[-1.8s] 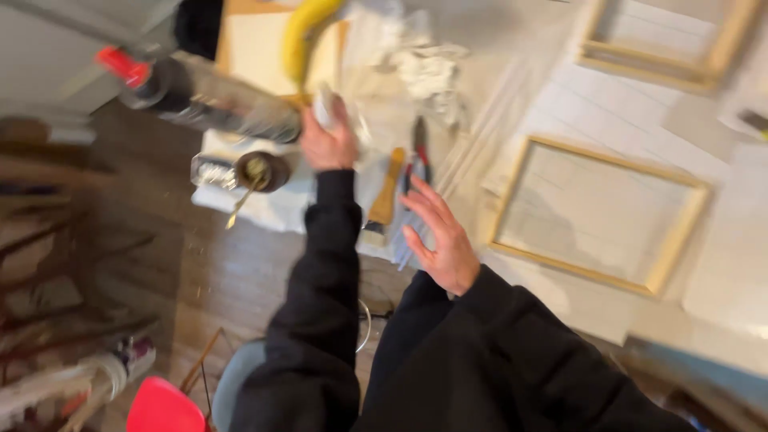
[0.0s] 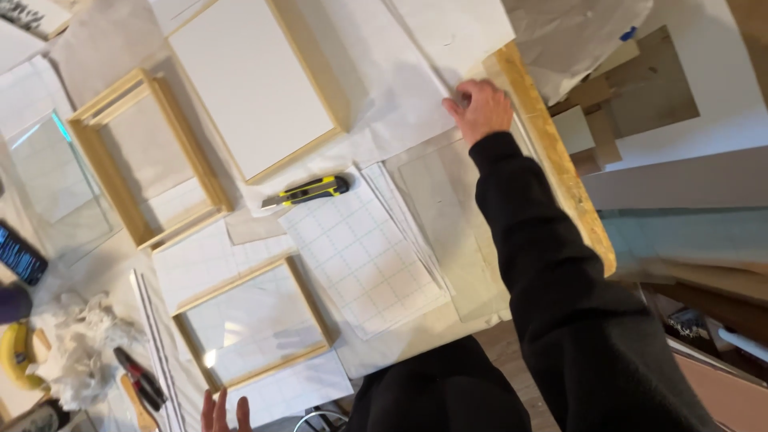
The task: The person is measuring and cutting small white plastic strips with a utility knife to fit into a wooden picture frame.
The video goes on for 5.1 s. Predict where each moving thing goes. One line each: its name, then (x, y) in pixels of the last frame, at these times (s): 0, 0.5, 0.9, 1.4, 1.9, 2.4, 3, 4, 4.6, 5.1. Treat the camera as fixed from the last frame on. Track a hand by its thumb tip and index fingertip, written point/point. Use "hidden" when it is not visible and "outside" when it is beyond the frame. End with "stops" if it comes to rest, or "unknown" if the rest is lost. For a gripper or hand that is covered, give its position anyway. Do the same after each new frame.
thin white plastic strip: (420, 50) (457, 65) (452, 55) (468, 108) (334, 398) (328, 425) (327, 429) (325, 408) (322, 416) (325, 417)
left hand: (238, 400)/(219, 395) (244, 404)/(226, 396) (243, 403)/(225, 394) (247, 396)/(241, 376) (306, 393)/(313, 388) (278, 413)/(286, 406) (284, 421)/(295, 412) (272, 408)/(283, 400) (287, 416)/(298, 409) (285, 417)/(297, 410)
right hand: (448, 103)/(461, 95) (483, 104)/(487, 97) (476, 105)/(481, 101) (473, 189)/(472, 185) (386, 412)/(380, 398) outside/(388, 426) outside/(372, 430) (400, 427)/(393, 400) (377, 430)/(371, 415) outside/(371, 417)

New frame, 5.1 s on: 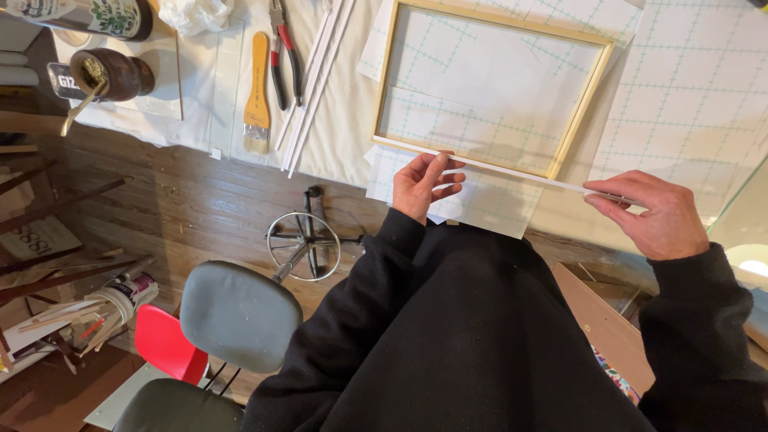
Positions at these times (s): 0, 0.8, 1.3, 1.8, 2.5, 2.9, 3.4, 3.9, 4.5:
thin white plastic strip: (506, 170) (506, 165) (522, 157) (528, 169) (510, 170) (509, 173) (506, 169) (509, 169) (498, 157)
left hand: (441, 156)/(450, 157) (386, 159)/(376, 142) (386, 143)/(389, 132) (389, 146)/(389, 144) (350, 187)/(343, 189) (390, 155)/(391, 139) (388, 143)/(389, 135) (390, 149)/(385, 139) (544, 178)/(554, 173)
right hand: (590, 201)/(589, 185) (595, 191)/(594, 182) (629, 200)/(632, 192) (625, 208)/(629, 201) (600, 197)/(601, 189) (591, 197)/(589, 183) (574, 194)/(578, 184) (574, 190)/(575, 183) (578, 182)/(579, 173)

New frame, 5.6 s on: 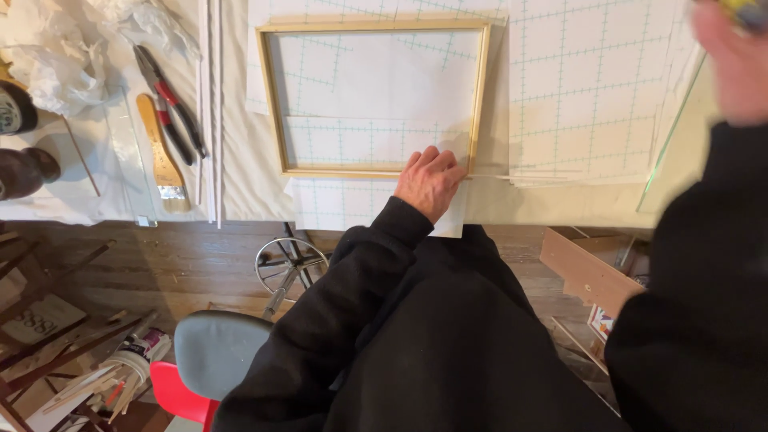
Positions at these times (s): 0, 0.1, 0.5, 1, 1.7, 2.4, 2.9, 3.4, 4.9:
thin white plastic strip: (414, 174) (418, 177) (403, 170) (407, 169) (426, 160) (415, 161) (416, 162) (445, 197) (442, 205)
yellow and black utility knife: hidden (703, 49) (549, 256) (482, 235) (482, 221) (476, 217) (535, 249) (631, 324) (481, 250)
left hand: (454, 180)/(459, 179) (457, 179)/(460, 178) (459, 172)/(463, 170) (462, 170)/(462, 170) (457, 169)/(469, 158) (455, 170)/(463, 163) (464, 169)/(468, 165) (474, 208)/(489, 194) (452, 219)/(470, 203)

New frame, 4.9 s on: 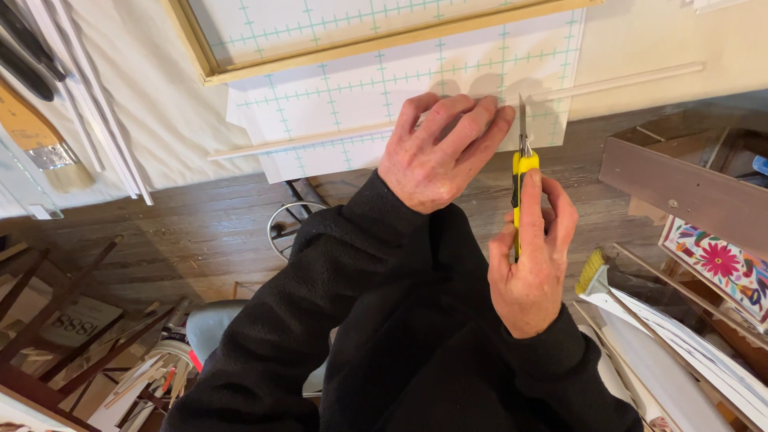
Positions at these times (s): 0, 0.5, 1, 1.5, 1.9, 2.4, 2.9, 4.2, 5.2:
thin white plastic strip: (456, 116) (452, 114) (453, 117) (455, 114) (452, 114) (446, 110) (441, 119) (352, 244) (237, 406)
yellow and black utility knife: (524, 186) (521, 183) (515, 175) (515, 165) (514, 155) (510, 147) (508, 158) (550, 230) (343, 235)
short white plastic strip offcut: hidden hidden hidden hidden hidden hidden hidden (488, 244) (329, 259)
left hand: (476, 140)/(504, 104) (475, 137)/(506, 102) (479, 147)/(503, 107) (481, 142)/(505, 101) (477, 149)/(517, 110) (466, 152)/(512, 109) (466, 151)/(513, 115) (431, 265)/(433, 250) (217, 420)/(215, 418)
right hand: (513, 225)/(533, 173) (511, 221)/(530, 164) (502, 210)/(530, 157) (501, 205)/(530, 154) (501, 202)/(526, 150) (502, 194)/(522, 142) (500, 199)/(518, 150) (496, 248)/(521, 234) (351, 251)/(351, 238)

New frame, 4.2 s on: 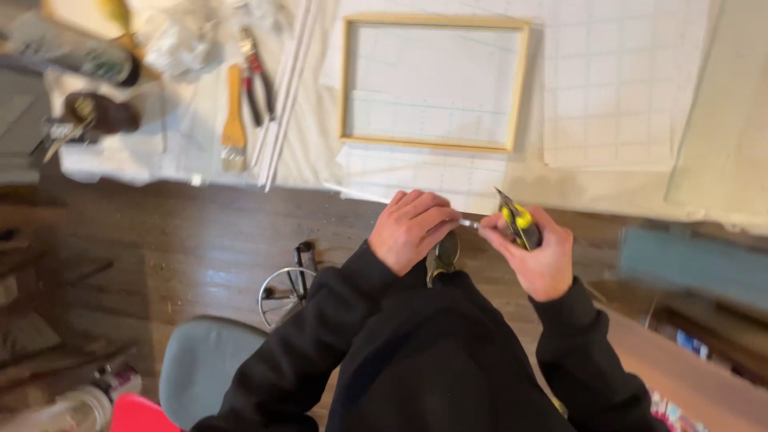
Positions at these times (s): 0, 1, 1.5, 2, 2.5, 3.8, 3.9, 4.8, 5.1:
thin white plastic strip: (402, 208) (214, 379) (207, 375) (220, 327) (333, 271) (388, 136) (384, 130) (378, 118) (384, 128)
yellow and black utility knife: (518, 221) (355, 242) (289, 213) (288, 288) (424, 289) (498, 141) (495, 138) (499, 140) (504, 180)
short white plastic strip offcut: (482, 226) (334, 263) hidden hidden hidden hidden hidden hidden hidden
left hand: (450, 226)/(454, 213) (190, 390)/(188, 388) (197, 380)/(193, 379) (240, 320)/(232, 315) (374, 281)/(372, 262) (386, 147)/(399, 129) (384, 142)/(399, 124) (406, 134)/(421, 114) (431, 155)/(450, 135)
right hand: (487, 228)/(502, 222) (358, 256)/(360, 246) (297, 215)/(287, 209) (283, 305)/(284, 298) (399, 272)/(405, 278) (478, 142)/(489, 141) (475, 140)/(486, 137) (475, 130)/(488, 126) (485, 171)/(499, 163)

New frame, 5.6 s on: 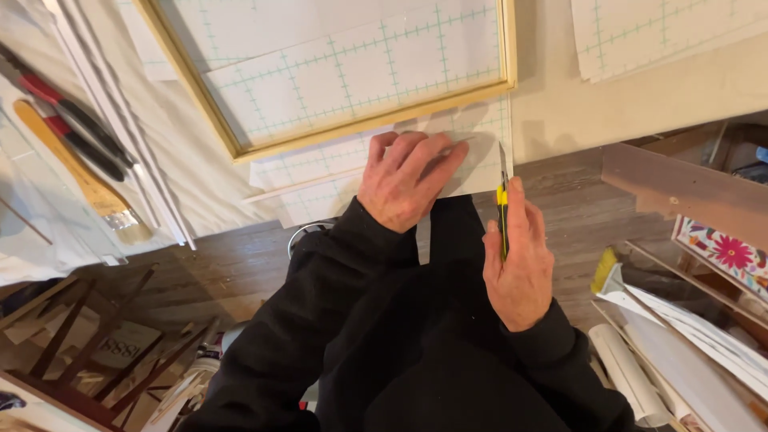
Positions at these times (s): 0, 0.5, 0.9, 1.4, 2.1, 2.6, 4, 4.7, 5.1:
thin white plastic strip: (365, 172) (383, 169) (387, 166) (380, 165) (372, 162) (371, 163) outside (255, 396) outside
yellow and black utility knife: (503, 210) (501, 193) (499, 171) (492, 171) (490, 187) (491, 201) (496, 402) (454, 298) outside
left hand: (442, 170)/(463, 144) (467, 169)/(488, 137) (467, 165)/(488, 134) (464, 164)/(481, 135) (459, 168)/(481, 135) (457, 172)/(480, 138) outside (317, 374)/(315, 374) (334, 422)/(339, 422)
right hand: (491, 227)/(519, 179) (493, 211)/(509, 160) (493, 209)/(504, 153) (491, 210)/(499, 157) (483, 215)/(500, 164) (483, 223)/(500, 173) (439, 412)/(470, 375) (426, 309)/(446, 301) outside/(399, 413)

